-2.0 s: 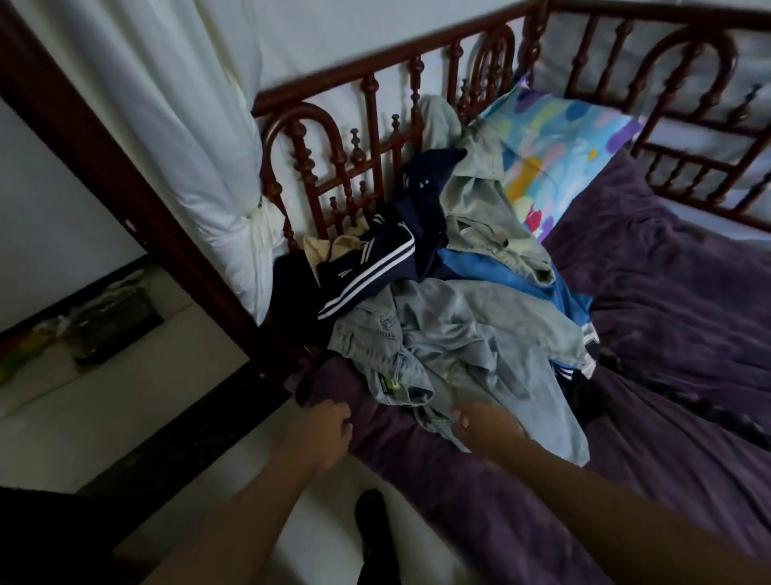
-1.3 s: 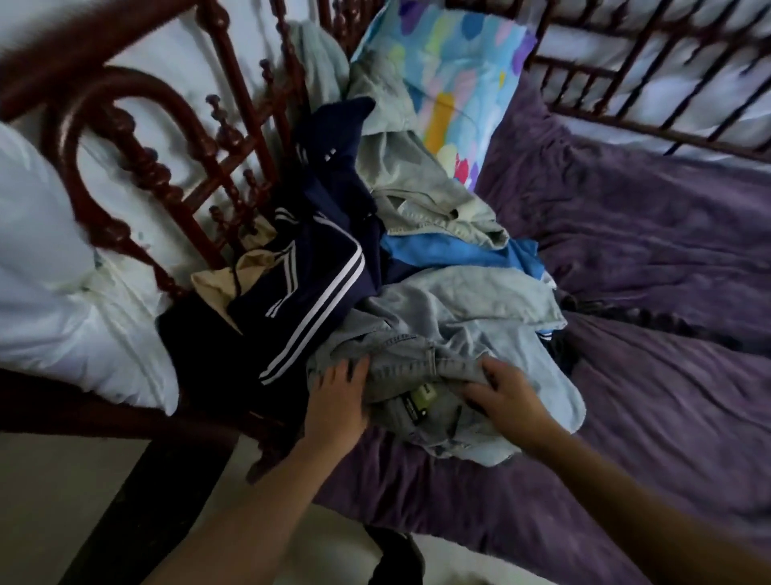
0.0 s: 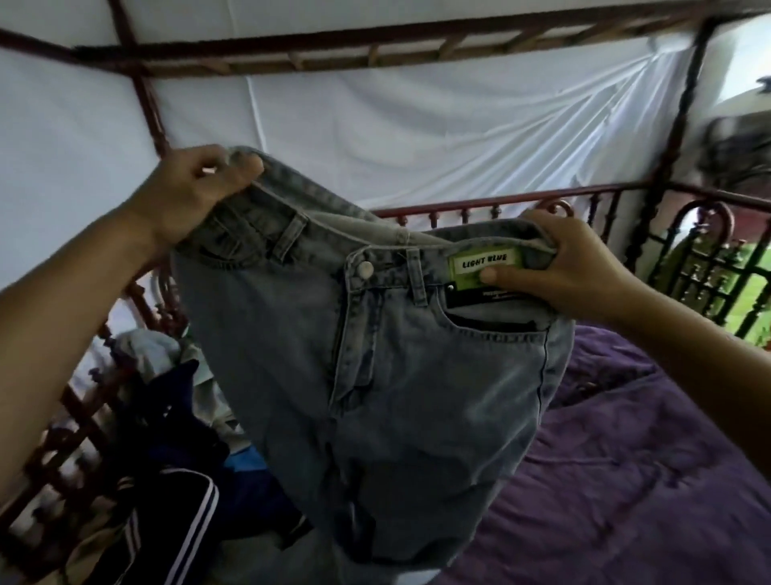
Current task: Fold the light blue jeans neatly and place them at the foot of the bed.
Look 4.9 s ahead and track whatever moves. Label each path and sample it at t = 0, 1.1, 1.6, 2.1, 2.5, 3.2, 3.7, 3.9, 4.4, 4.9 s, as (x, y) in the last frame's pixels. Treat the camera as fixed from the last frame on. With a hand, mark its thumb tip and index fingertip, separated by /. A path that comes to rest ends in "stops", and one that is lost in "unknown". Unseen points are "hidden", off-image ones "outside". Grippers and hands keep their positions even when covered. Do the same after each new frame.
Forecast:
light blue jeans: (379, 398) (632, 470) (669, 516) (658, 497) (620, 501) (604, 501) (578, 505) (559, 502) (575, 489) (566, 496)
left hand: (262, 164)/(257, 185) (657, 344)/(665, 345) (680, 414)/(685, 409) (537, 504)/(525, 493) (528, 580)/(517, 574) (459, 466)/(448, 471) (432, 465)/(404, 459) (416, 467)/(414, 462) (493, 529)/(494, 527) outside
right hand: (482, 274)/(487, 242) outside outside (622, 482)/(608, 477) (569, 495)/(563, 493) (542, 447)/(540, 447) (542, 469)/(532, 458) (528, 490)/(515, 467) (566, 535)/(563, 528) outside/(740, 563)

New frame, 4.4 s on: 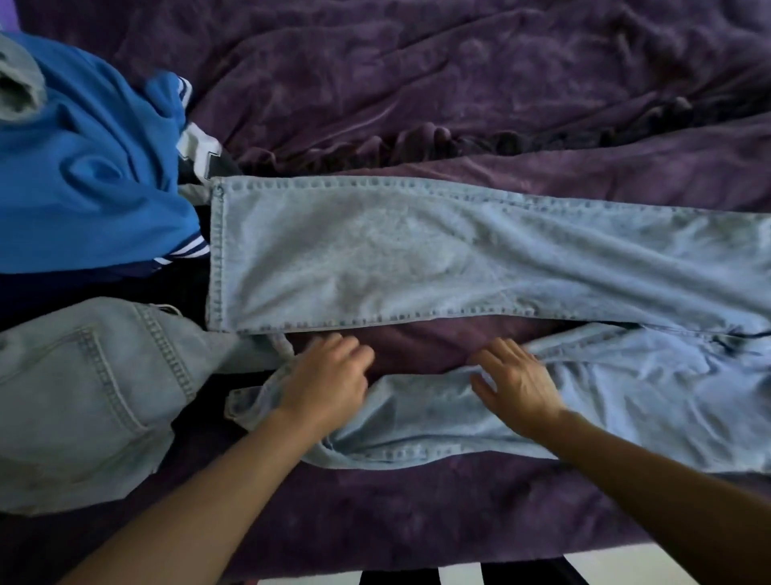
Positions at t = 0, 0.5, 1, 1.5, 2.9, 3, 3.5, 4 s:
light blue jeans: (530, 314) (510, 316) (528, 347) (543, 341) (494, 336) (494, 336) (502, 332) (502, 271)
left hand: (354, 371)/(358, 366) (466, 480)/(487, 452) (472, 558)/(472, 533) (335, 495)/(315, 482) (600, 509)/(611, 494) (632, 507)/(643, 487) (608, 506)/(608, 484) (582, 227)/(574, 221)
right hand: (478, 378)/(478, 370) (688, 494)/(707, 442) outside/(766, 488) (546, 442)/(535, 418) (744, 482)/(729, 446) outside/(765, 434) outside outside

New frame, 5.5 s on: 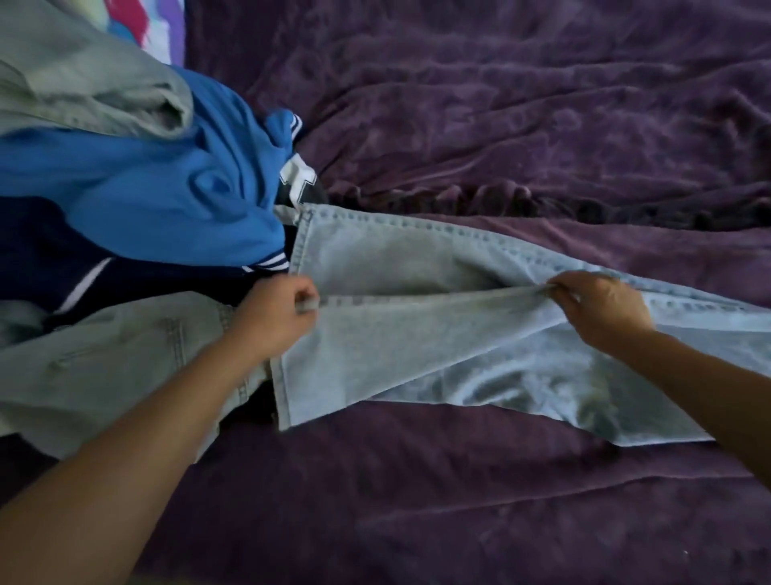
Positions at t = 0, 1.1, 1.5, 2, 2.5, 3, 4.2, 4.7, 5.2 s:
light blue jeans: (518, 338) (624, 347) (657, 364) (617, 357) (636, 352) (583, 342) (525, 327) (525, 323) outside
left hand: (310, 313)/(310, 309) (515, 256)/(509, 226) (617, 377)/(611, 327) (623, 393)/(605, 347) (607, 393)/(587, 377) (601, 421)/(626, 377) (453, 328)/(438, 306) (490, 321)/(475, 280) (700, 468)/(690, 413)
right hand: (553, 289)/(550, 283) (556, 345)/(558, 319) (729, 427)/(725, 403) outside outside (750, 350)/(770, 325) (557, 338)/(565, 302) (548, 328)/(594, 298) outside

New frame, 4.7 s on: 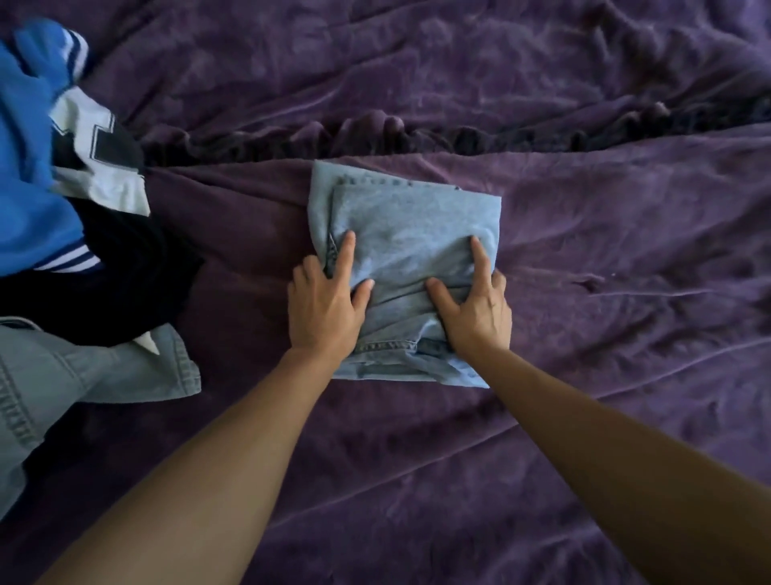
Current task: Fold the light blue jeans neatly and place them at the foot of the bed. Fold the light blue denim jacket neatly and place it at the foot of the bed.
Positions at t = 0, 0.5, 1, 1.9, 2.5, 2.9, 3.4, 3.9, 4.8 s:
light blue jeans: (406, 277) (685, 455) outside outside outside outside hidden hidden hidden
left hand: (368, 282)/(345, 237) (574, 403)/(564, 348) outside outside outside outside unknown
right hand: (430, 280)/(474, 239) (653, 422)/(706, 373) outside outside outside outside unknown

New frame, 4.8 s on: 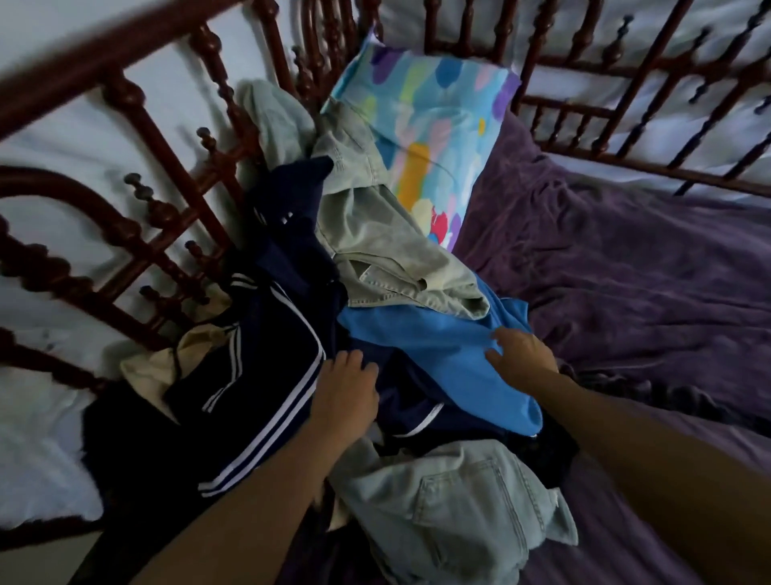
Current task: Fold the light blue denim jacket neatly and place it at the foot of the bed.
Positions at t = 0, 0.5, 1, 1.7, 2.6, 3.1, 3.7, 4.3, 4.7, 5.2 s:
light blue sleeveless denim jacket: (379, 235) (382, 239) (445, 264) outside outside outside hidden hidden outside outside
left hand: (376, 380)/(371, 368) (353, 364)/(356, 348) (445, 278)/(447, 254) (590, 510)/(539, 366) unknown
right hand: (486, 350)/(491, 337) (469, 293)/(466, 295) (531, 323)/(534, 312) outside outside unknown

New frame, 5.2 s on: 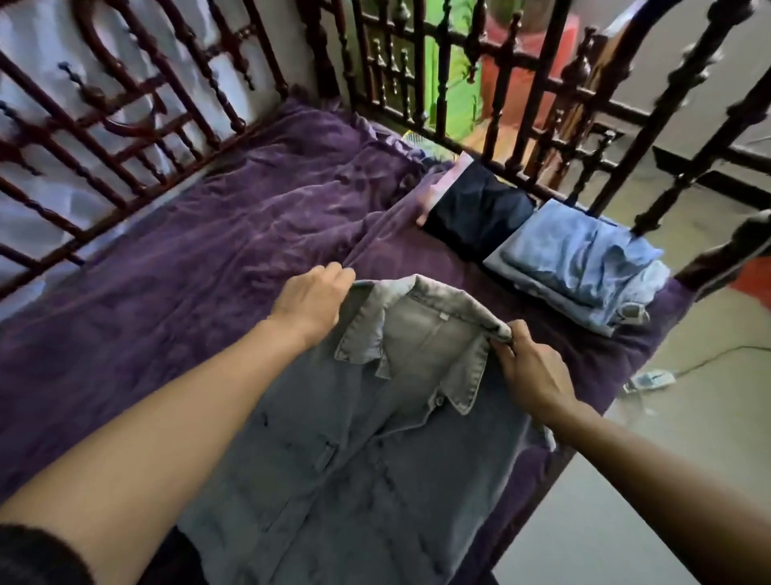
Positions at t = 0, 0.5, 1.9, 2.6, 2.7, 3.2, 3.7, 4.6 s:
light blue sleeveless denim jacket: (367, 446) (394, 434) (362, 432) (368, 420) (365, 419) (366, 415) (371, 445) (365, 421)
left hand: (336, 291)/(342, 283) (325, 348)/(327, 339) (218, 494)/(218, 497) (259, 544)/(250, 564) (241, 529)/(233, 541) outside outside outside
right hand: (494, 337)/(511, 342) (508, 340)/(508, 327) (340, 447)/(330, 423) (364, 464)/(378, 453) (351, 437)/(359, 430) (457, 548)/(425, 513) (475, 566)/(451, 552) (463, 480)/(445, 475)

